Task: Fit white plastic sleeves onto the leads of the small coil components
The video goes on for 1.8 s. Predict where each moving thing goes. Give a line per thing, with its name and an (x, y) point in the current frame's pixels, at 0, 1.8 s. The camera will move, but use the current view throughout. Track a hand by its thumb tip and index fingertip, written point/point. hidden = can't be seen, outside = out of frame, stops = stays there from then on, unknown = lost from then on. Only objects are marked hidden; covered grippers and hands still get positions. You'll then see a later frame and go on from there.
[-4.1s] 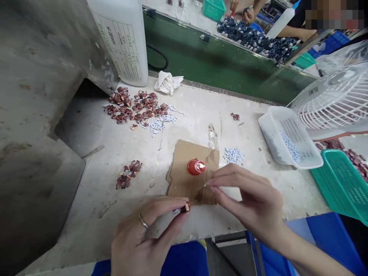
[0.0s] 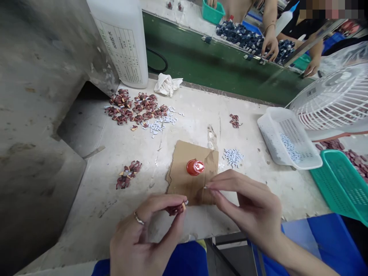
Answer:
small reddish-brown coil component: (177, 208) (182, 223)
tiny white plastic sleeve: (205, 187) (200, 216)
left hand: (180, 211)/(183, 203) (183, 223)/(179, 216)
right hand: (214, 192)/(207, 192) (208, 216)/(200, 220)

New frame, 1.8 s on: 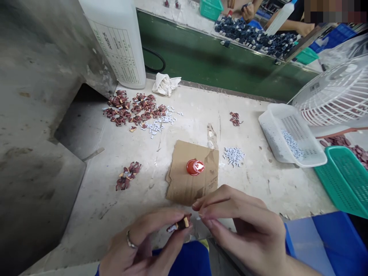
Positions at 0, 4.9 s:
right hand: (207, 217)/(198, 222) (233, 176)/(230, 177)

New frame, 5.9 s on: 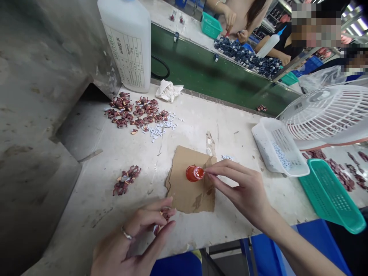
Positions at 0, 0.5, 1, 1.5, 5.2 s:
small reddish-brown coil component: hidden (171, 219) (191, 223) (194, 224) (262, 109)
tiny white plastic sleeve: (204, 172) (205, 173) (192, 221) (191, 220) hidden
right hand: (212, 175)/(205, 175) (214, 177)/(208, 177) (199, 221)/(191, 225) (197, 222)/(189, 224) (229, 180)/(224, 180)

